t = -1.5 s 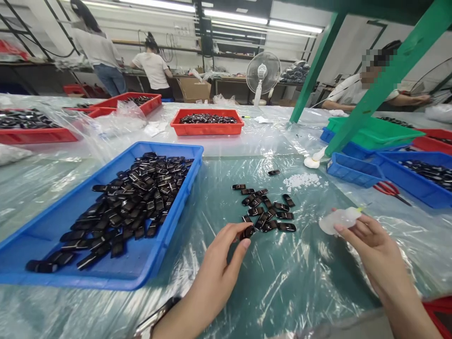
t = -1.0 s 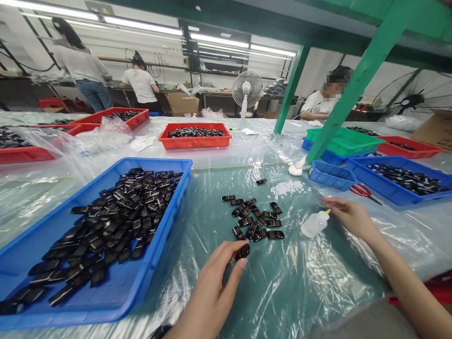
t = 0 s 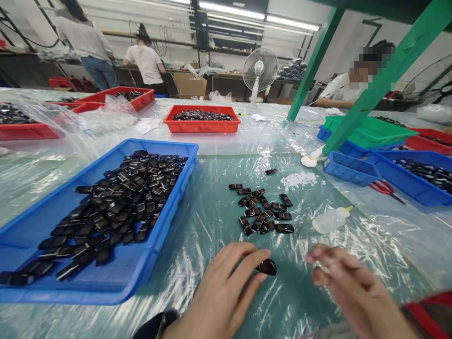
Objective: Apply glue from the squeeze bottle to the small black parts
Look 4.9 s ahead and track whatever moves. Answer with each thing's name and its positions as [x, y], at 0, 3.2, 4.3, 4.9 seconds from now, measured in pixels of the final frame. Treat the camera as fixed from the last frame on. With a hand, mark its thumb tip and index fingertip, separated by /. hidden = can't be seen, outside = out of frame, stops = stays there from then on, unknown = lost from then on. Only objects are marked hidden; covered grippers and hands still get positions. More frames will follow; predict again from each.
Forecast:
translucent glue squeeze bottle: [331, 219] [333, 292] [350, 285] [352, 292]
small black plastic part: [266, 266] [264, 273] [270, 292] [270, 291]
left hand: [260, 271]/[273, 254] [272, 282]/[276, 269] [283, 315]/[281, 286] [283, 312]/[280, 287]
right hand: [330, 263]/[324, 263] [339, 283]/[324, 275] [354, 273]/[335, 264] [363, 280]/[337, 272]

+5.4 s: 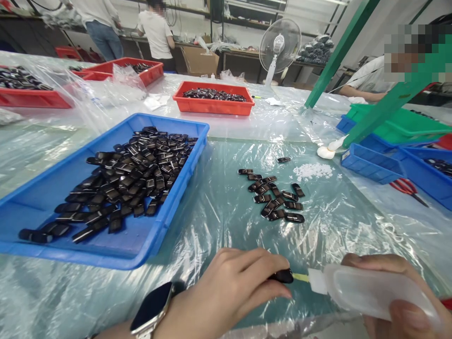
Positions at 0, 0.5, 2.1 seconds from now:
small black plastic part: [281, 276] [284, 260] [288, 274]
left hand: [289, 296]/[289, 271] [282, 270]/[298, 255] [288, 285]/[296, 262]

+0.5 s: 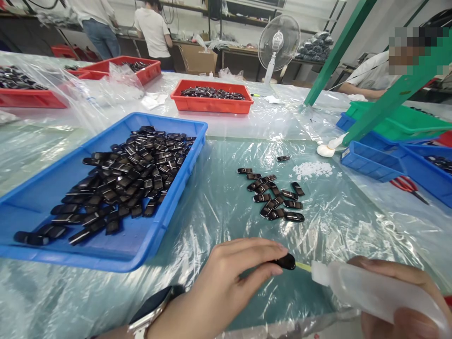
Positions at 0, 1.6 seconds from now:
small black plastic part: [284, 261] [287, 274]
left hand: [281, 271]/[298, 255] [288, 286]/[296, 263]

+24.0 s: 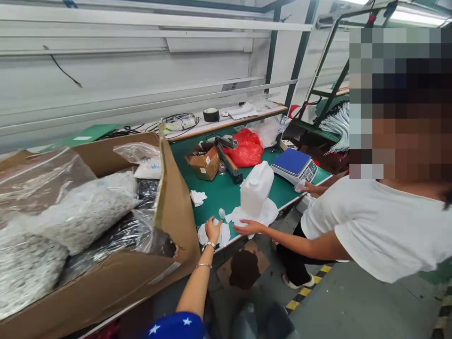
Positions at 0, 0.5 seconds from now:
translucent glue squeeze bottle: [215, 225] [219, 215]
right hand: [247, 208]/[240, 214] [306, 209]/[293, 213]

